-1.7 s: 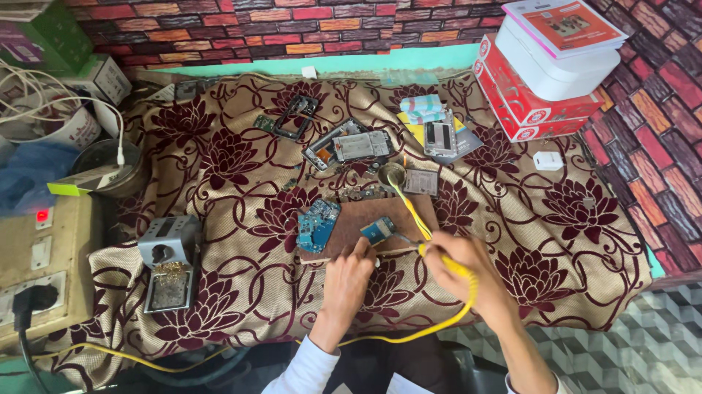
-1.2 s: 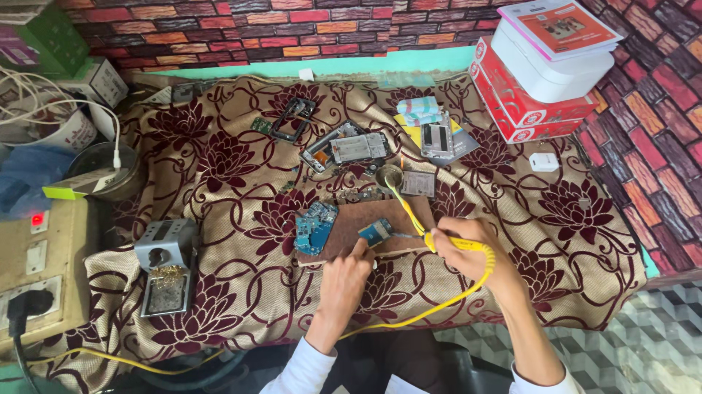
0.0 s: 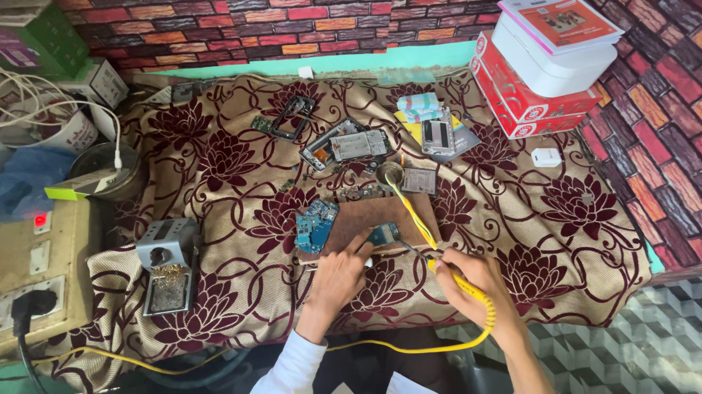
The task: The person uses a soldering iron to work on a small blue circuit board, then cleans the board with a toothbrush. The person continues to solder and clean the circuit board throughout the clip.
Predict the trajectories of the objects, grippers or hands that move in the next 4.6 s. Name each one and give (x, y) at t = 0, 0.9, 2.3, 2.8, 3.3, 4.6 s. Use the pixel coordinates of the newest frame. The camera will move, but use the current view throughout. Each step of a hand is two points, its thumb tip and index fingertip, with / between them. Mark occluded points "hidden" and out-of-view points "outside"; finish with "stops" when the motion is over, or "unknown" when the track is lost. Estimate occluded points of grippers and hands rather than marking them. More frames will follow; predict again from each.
yellow soldering iron: (441, 269) (437, 262) (442, 241) (438, 254) (439, 243) (439, 251)
left hand: (357, 268)/(366, 248) (363, 256)/(378, 233) stops
right hand: (439, 266)/(445, 274) (431, 259)/(436, 261) (433, 227)/(436, 245) (425, 256)/(432, 254) (435, 233)/(443, 244) (426, 248)/(437, 252)

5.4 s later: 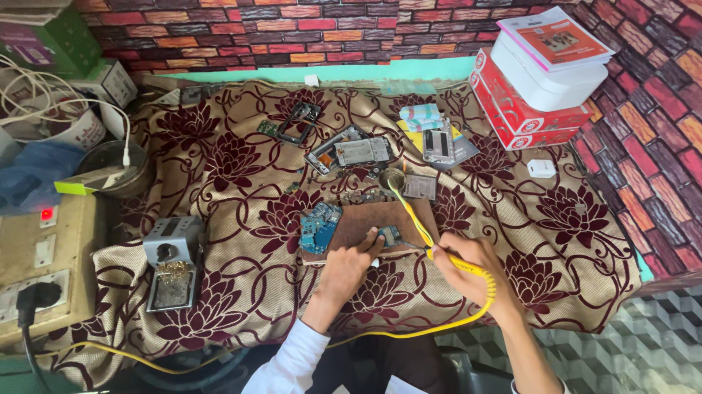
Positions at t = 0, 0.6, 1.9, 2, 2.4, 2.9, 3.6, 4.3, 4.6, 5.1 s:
yellow soldering iron: (441, 257) (439, 261) (434, 276) (430, 273) (429, 274) (442, 260) (441, 264) (444, 261) (441, 273) (439, 277)
left hand: (359, 263)/(381, 236) (357, 264)/(379, 237) (358, 262)/(377, 236) (357, 260)/(374, 237) (364, 264)/(369, 250) stops
right hand: (435, 250)/(441, 257) (431, 257)/(437, 260) (421, 276)/(430, 272) (419, 277)/(424, 262) (419, 279)/(422, 260) (436, 253)/(445, 261) (434, 266)/(439, 267) (440, 255)/(448, 264) (433, 270)/(439, 275) (431, 272)/(438, 280)

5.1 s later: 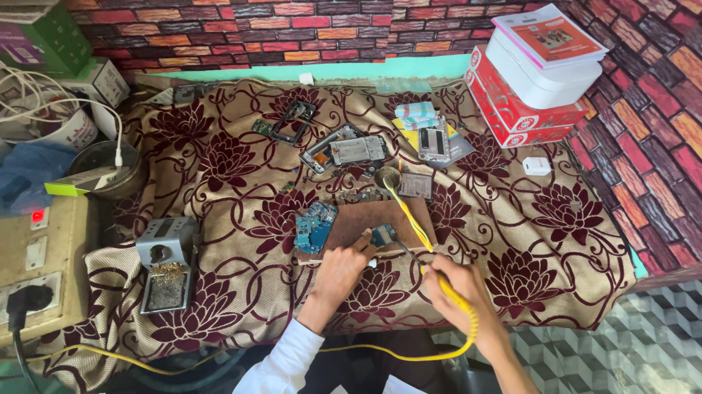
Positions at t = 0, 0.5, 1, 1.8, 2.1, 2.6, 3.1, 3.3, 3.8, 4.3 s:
yellow soldering iron: (434, 276) (435, 253) (432, 260) (429, 268) (426, 270) (425, 272) (440, 269) (442, 273) (444, 275) (444, 279)
right hand: (426, 271)/(433, 279) (431, 244)/(439, 255) (424, 254)/(430, 258) (419, 268)/(431, 272) (415, 271)/(430, 276) (413, 276)/(419, 265) (435, 262)/(443, 270) (438, 266)/(446, 276) (440, 268)/(448, 278) (440, 272)/(447, 281)

